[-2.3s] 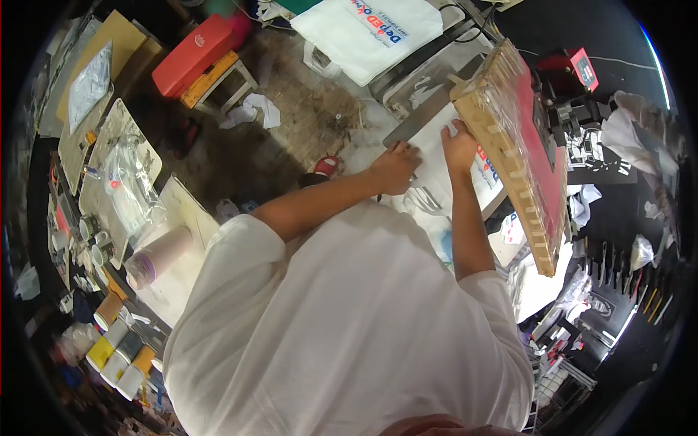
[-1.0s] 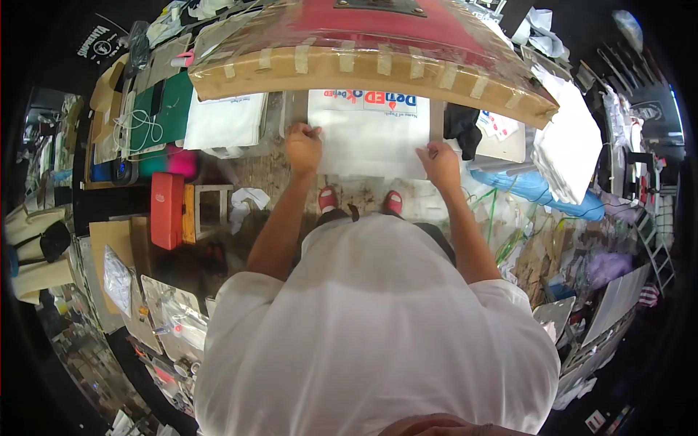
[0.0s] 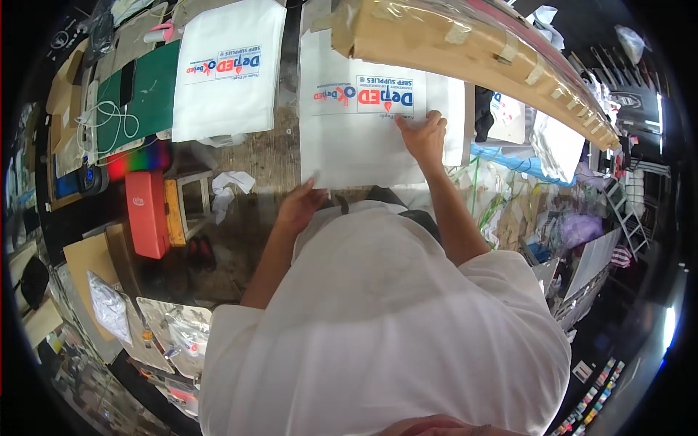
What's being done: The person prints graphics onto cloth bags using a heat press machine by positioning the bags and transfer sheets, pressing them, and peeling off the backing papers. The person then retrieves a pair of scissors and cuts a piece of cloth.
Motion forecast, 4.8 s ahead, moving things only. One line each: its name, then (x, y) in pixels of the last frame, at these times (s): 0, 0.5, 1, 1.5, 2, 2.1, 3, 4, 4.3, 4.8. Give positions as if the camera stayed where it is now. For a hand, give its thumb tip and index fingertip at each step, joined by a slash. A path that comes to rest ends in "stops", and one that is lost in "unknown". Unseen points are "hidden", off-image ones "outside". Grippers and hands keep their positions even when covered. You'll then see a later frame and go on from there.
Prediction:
white cloth bag with logo: (373, 112) (359, 107) (220, 84) (211, 68) (265, 98) stops
translucent logo transfer sheet: hidden hidden hidden hidden hidden hidden (526, 84) (418, 81) stops
left hand: (309, 181)/(316, 177) (317, 179)/(318, 175) (201, 127)/(202, 126) (199, 132)/(203, 138) (189, 136)/(189, 149) (193, 132)/(189, 144) (448, 154)/(446, 146) (435, 130)/(425, 97) stops
right hand: (399, 119)/(429, 116) (408, 120)/(432, 119) (310, 104)/(316, 87) (261, 95)/(273, 85) (412, 101)/(411, 97) (482, 109)/(480, 106) (532, 96)/(529, 90) (456, 87)/(458, 86) (583, 115)/(579, 112) (568, 86)/(564, 92)

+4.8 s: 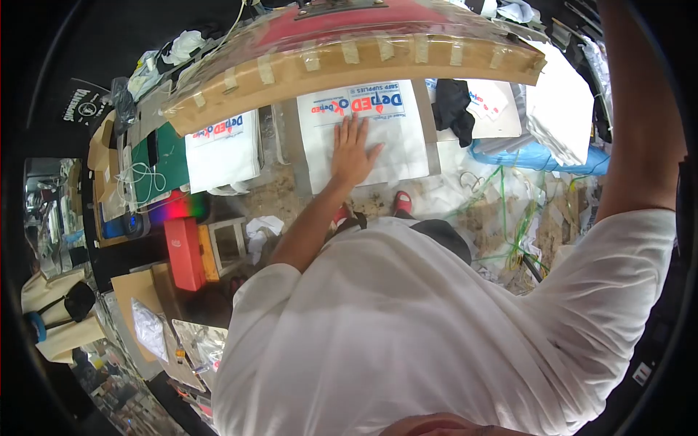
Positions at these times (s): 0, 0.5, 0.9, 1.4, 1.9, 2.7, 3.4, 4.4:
white cloth bag: hidden hidden hidden hidden (557, 100) (557, 100) (556, 109) (559, 123)
red heat press upper platen with handle: (351, 31) (351, 31) (351, 31) (354, 66) (357, 100) (359, 93) stops
left hand: (380, 145)/(365, 119) (380, 145)/(366, 119) (383, 145)/(367, 119) (382, 142)/(365, 127) (350, 197)/(349, 190) (401, 123)/(397, 116) (540, 110)/(529, 101) (543, 123)/(538, 119)
right hand: (513, 44)/(515, 53) (494, 42)/(498, 51) (481, 29)/(489, 36) outside (360, 161)/(367, 158) (408, 130)/(406, 131) (532, 204)/(527, 207) (538, 164)/(537, 167)

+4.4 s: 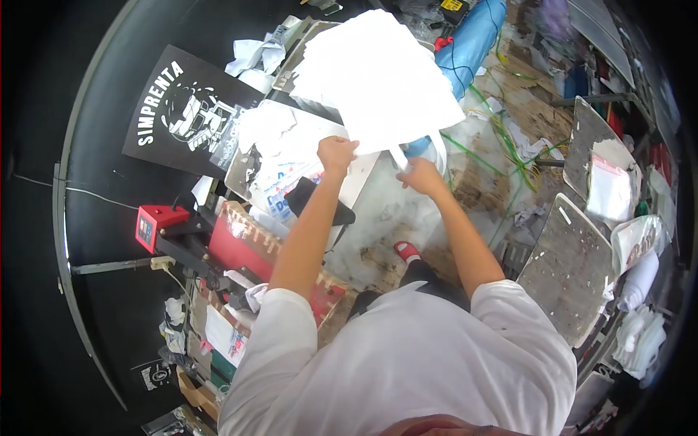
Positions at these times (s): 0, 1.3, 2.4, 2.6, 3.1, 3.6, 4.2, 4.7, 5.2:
white cloth bag: (390, 87) (378, 84) (373, 97) stops
red heat press upper platen with handle: (267, 267) (267, 267) (265, 293) (254, 312) (203, 300) stops
left hand: (359, 141)/(353, 144) (239, 283)/(239, 282) (214, 318)/(222, 316) (212, 356)/(224, 345) (330, 369)/(328, 368) (315, 354)/(295, 345) (314, 351)/(300, 342) stops
right hand: (398, 176)/(406, 171) (384, 170)/(393, 158) (265, 374)/(276, 363) (244, 413)/(251, 406) (361, 307)/(364, 300) (308, 339)/(304, 336) (267, 320)/(261, 314) stops

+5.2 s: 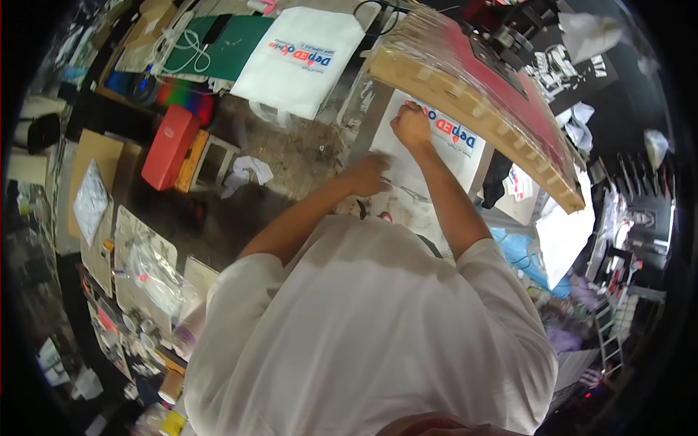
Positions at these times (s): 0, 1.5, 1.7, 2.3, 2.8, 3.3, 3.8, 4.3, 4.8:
white cloth bag: (428, 153) (415, 134) (399, 118) (291, 60) (294, 59) (297, 72) stops
white cloth bag: (565, 234) (565, 234) (565, 234) (565, 234) (565, 234) (565, 234) (570, 239) (537, 249) (465, 175)
left hand: (391, 190)/(386, 169) (341, 158)/(336, 162) (328, 141)/(323, 142) (246, 91)/(247, 106) (253, 92)/(247, 110) (272, 85)/(289, 96) (314, 136)/(314, 140) (516, 208)/(507, 213) (447, 146)/(444, 145)
right hand: (397, 120)/(403, 116) (435, 195)/(439, 194) (408, 174)/(413, 179) (331, 114)/(335, 109) (317, 99)/(326, 100) (450, 193)/(450, 196) (551, 257)/(547, 256) (520, 277)/(519, 270) (484, 256)/(478, 248)

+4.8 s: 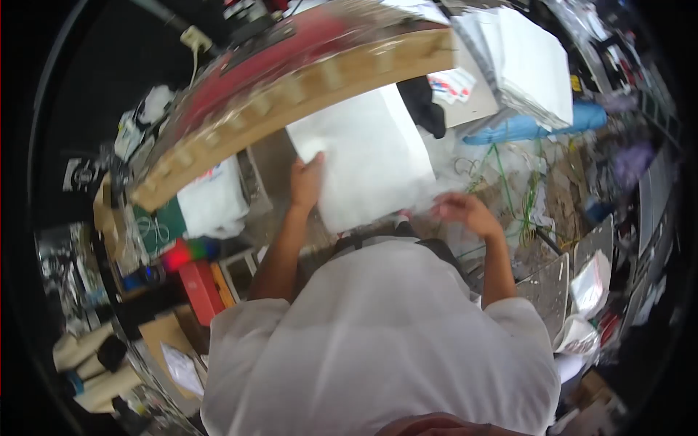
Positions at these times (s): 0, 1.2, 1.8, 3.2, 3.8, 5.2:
white cloth bag: (362, 155) (320, 155) (328, 156) (316, 155) stops
translucent logo transfer sheet: hidden hidden hidden (433, 79) (438, 74) (338, 159)
left hand: (321, 153)/(323, 150) (295, 201)/(285, 202) (293, 203)/(281, 202) (357, 171)/(333, 143) (354, 171)/(333, 140) (324, 185)/(328, 179)
right hand: (442, 208)/(436, 202) (390, 164)/(395, 157) (389, 164)/(395, 156) (450, 82)/(454, 81) (464, 70)/(469, 68) (372, 173)/(366, 166)

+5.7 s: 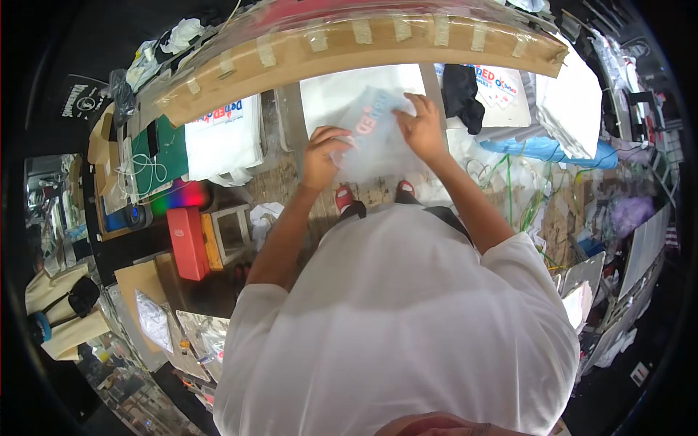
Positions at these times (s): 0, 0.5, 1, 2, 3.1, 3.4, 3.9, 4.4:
red heat press upper platen with handle: (349, 22) (349, 22) (349, 22) (349, 22) (349, 22) (349, 22) (358, 10) (362, 39)
translucent logo transfer sheet: (369, 129) (368, 193) (406, 182) (366, 97) stops
left hand: (343, 153)/(349, 147) (356, 208)/(354, 195) (306, 187)/(295, 194) (318, 127)/(322, 112) (381, 142)/(363, 113) (380, 141)/(362, 113) (382, 142)/(364, 114) (399, 153)/(373, 132)
right hand: (402, 123)/(395, 109) (417, 139)/(379, 145) (488, 148)/(490, 117) (421, 107)/(419, 104) (389, 136)/(409, 109) (411, 181)/(414, 152) outside outside

